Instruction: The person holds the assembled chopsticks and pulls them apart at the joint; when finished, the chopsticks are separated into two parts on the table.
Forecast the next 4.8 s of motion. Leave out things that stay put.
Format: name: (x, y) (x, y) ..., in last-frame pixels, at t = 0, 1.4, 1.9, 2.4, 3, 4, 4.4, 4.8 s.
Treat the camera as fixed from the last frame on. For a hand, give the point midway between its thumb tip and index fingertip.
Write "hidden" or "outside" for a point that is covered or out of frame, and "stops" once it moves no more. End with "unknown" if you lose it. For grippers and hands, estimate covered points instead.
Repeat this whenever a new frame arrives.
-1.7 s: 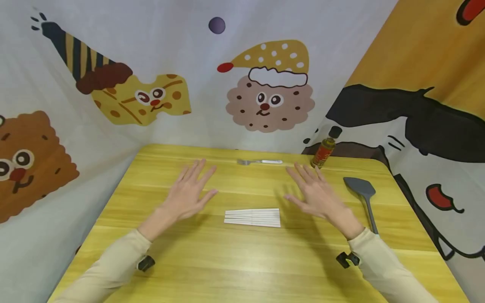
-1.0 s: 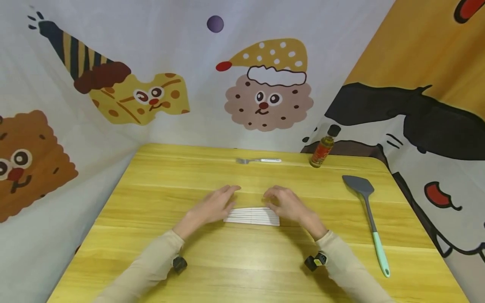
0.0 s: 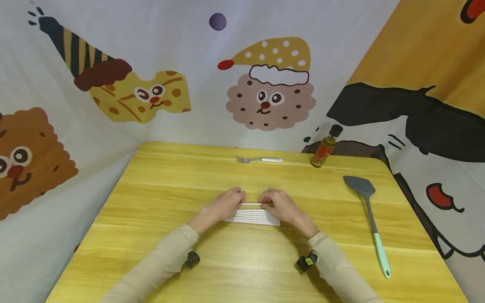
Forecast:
white chopstick tip half: (244, 204) hidden (219, 175) (231, 169) stops
white chopstick handle half: (258, 205) (336, 187) (313, 181) (299, 173) (291, 170) (291, 170) (291, 170) (297, 171)
right hand: (261, 205) (338, 189) (317, 182) (303, 174) (295, 170) stops

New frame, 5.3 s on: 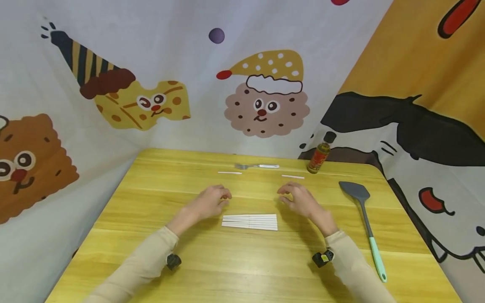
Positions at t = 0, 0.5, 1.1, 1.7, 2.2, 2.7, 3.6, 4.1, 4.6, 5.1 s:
white chopstick tip half: (236, 215) (240, 215) (241, 211) (244, 206) (244, 204) (183, 189) (214, 177) (221, 177) (227, 178) (228, 178)
white chopstick handle half: (263, 215) (262, 216) (261, 212) (261, 207) (261, 206) (317, 200) (303, 184) (297, 182) stops
left hand: (231, 202) (237, 214) (239, 213) (242, 207) (240, 205) (181, 192) (207, 178) (213, 178) (220, 179) (220, 178)
right hand: (280, 197) (269, 214) (267, 213) (266, 209) (266, 208) (321, 202) (308, 186) stops

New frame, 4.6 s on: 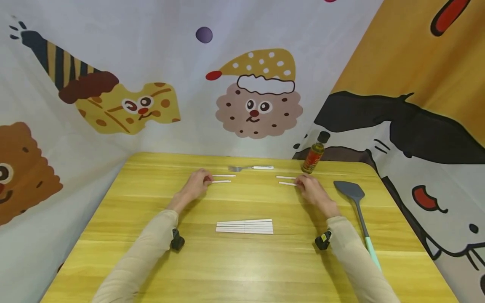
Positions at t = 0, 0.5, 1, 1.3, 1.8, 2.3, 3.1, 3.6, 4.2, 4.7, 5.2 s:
white chopstick tip half: (231, 221) (231, 221) (231, 221) (231, 221) (231, 221) (231, 221) (231, 221) (231, 221) (234, 215) (235, 213) (233, 207)
white chopstick handle half: (258, 221) (258, 221) (258, 221) (258, 221) (258, 221) (258, 221) (258, 221) (257, 220) (256, 216) (257, 211) (257, 205)
left hand: (213, 183) (213, 181) (214, 180) (216, 179) (215, 179) (213, 177) (222, 198) (230, 213) (229, 216) (229, 214) (225, 207)
right hand: (298, 185) (301, 184) (299, 182) (299, 182) (300, 182) (299, 180) (270, 211) (265, 219) (263, 218) (264, 212) (265, 205)

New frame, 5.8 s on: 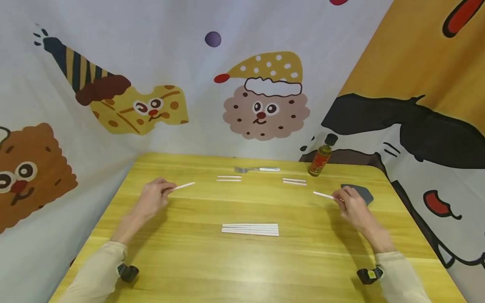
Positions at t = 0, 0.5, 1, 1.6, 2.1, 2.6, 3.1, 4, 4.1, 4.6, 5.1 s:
white chopstick tip half: (183, 186) (211, 186) (218, 188) (224, 189) (227, 188) (229, 184) stops
white chopstick handle half: (325, 195) (311, 193) (304, 193) (299, 192) (296, 189) stops
left hand: (175, 189) (203, 188) (210, 189) (216, 189) (218, 188) (220, 186) (220, 185) (219, 185) (219, 184) (214, 190) (229, 210)
right hand: (337, 198) (322, 195) (314, 195) (310, 193) (307, 191) (306, 189) (306, 189) (307, 188) (307, 188) (303, 191) (284, 208)

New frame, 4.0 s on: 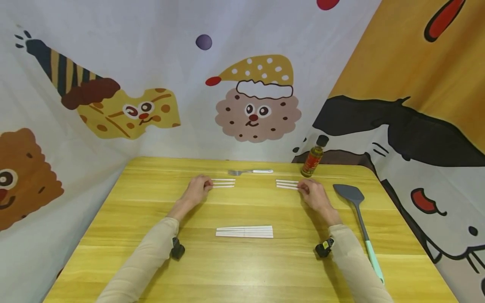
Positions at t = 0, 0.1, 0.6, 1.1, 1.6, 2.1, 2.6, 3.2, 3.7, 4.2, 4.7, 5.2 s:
white chopstick tip half: (230, 227) (230, 227) (230, 227) (230, 227) (230, 227) (234, 222) (235, 218) (235, 214) (221, 204) (208, 194) (218, 194) (222, 193)
white chopstick handle half: (258, 226) (258, 226) (258, 226) (258, 226) (257, 227) (256, 222) (258, 217) (259, 214) (303, 201) (292, 197) (289, 195) (288, 193)
left hand: (213, 188) (212, 188) (208, 193) (223, 214) (228, 227) (226, 224) (226, 220) (225, 215) unknown
right hand: (300, 189) (300, 189) (296, 192) (278, 210) (266, 225) (265, 223) (268, 218) (268, 216) (313, 205) (304, 199) (300, 197) (299, 195)

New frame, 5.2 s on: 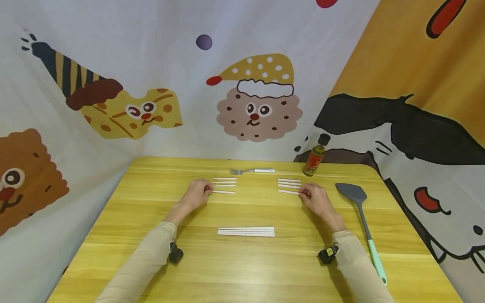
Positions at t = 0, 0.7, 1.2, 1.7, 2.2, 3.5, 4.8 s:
left hand: (213, 192) (214, 191) (214, 191) (213, 190) (211, 192) (222, 217) (226, 227)
right hand: (301, 194) (302, 193) (302, 192) (302, 192) (302, 190) (290, 200) (265, 228)

